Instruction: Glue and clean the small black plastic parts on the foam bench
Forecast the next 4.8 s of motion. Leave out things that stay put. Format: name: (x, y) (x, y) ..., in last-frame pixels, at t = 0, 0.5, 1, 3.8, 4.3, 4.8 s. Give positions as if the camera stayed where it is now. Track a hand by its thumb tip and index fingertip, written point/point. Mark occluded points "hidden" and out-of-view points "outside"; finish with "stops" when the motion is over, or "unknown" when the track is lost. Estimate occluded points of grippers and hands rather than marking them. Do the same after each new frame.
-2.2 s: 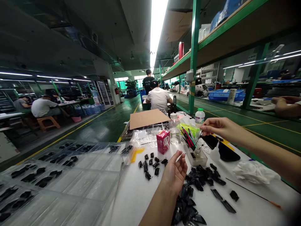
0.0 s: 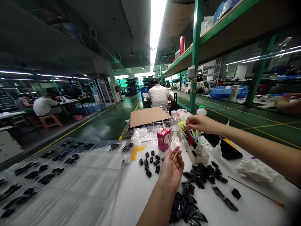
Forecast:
short white cotton swab: (166, 156) (168, 152) (170, 149) hidden hidden hidden
left hand: (173, 147)/(176, 147) (173, 148)/(177, 148) (172, 147)/(176, 147) (181, 141)/(192, 141) (206, 173)/(210, 170) (234, 203)/(247, 211)
right hand: (185, 127)/(185, 126) (187, 144)/(186, 143) (190, 150)/(189, 148) unknown

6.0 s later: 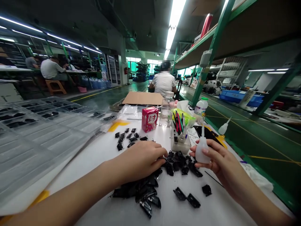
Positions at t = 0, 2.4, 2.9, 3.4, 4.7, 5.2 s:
white squeeze glue bottle: (202, 151) outside hidden hidden (192, 158) (188, 163)
left hand: (163, 162)/(166, 162) (240, 161)/(249, 164) (170, 156)/(175, 158) (151, 159)/(150, 151) (180, 171)/(176, 167) (185, 175)/(184, 174)
right hand: (198, 145)/(197, 144) outside unknown

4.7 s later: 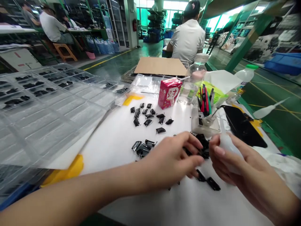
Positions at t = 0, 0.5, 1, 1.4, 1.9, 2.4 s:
white squeeze glue bottle: (230, 149) (223, 154) (246, 153) (223, 162) (223, 155) (223, 149)
left hand: (206, 158)/(201, 152) (217, 167)/(213, 163) (218, 167)/(229, 166) (211, 164)/(201, 150) unknown
right hand: (210, 146)/(207, 148) (206, 148)/(204, 151) (217, 152)/(211, 149) (206, 164)/(194, 159) unknown

